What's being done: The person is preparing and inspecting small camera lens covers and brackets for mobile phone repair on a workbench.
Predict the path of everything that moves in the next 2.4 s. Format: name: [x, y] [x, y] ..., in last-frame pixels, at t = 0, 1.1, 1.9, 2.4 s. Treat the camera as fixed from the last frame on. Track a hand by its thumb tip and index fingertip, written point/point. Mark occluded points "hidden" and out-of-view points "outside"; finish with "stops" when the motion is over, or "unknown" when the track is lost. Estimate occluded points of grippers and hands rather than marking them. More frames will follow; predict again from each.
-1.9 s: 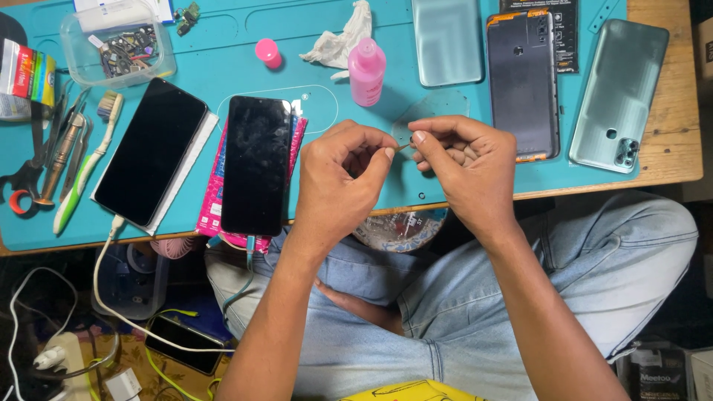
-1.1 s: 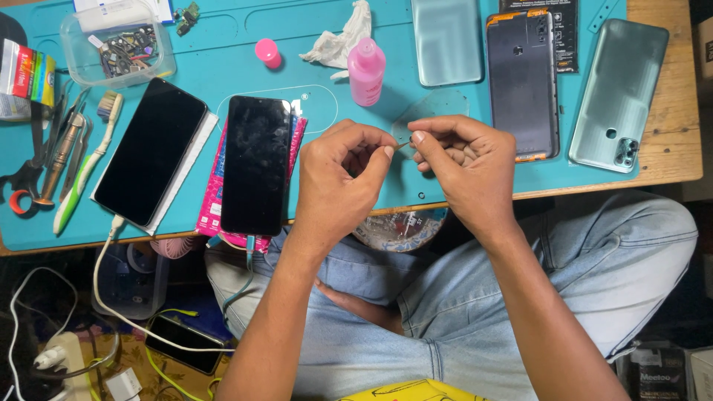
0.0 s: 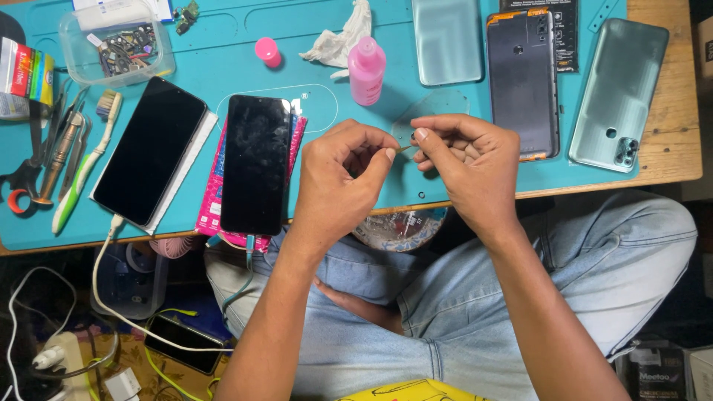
small camera lens cover with black rings: [410, 143] [414, 142] [412, 138] [425, 158]
left hand: [387, 150]/[398, 145] [387, 147]/[397, 142] [387, 146]/[394, 136] [413, 145]/[399, 161]
right hand: [417, 129]/[416, 122] [421, 128]/[416, 118] [422, 130]/[419, 116] [427, 145]/[421, 137]

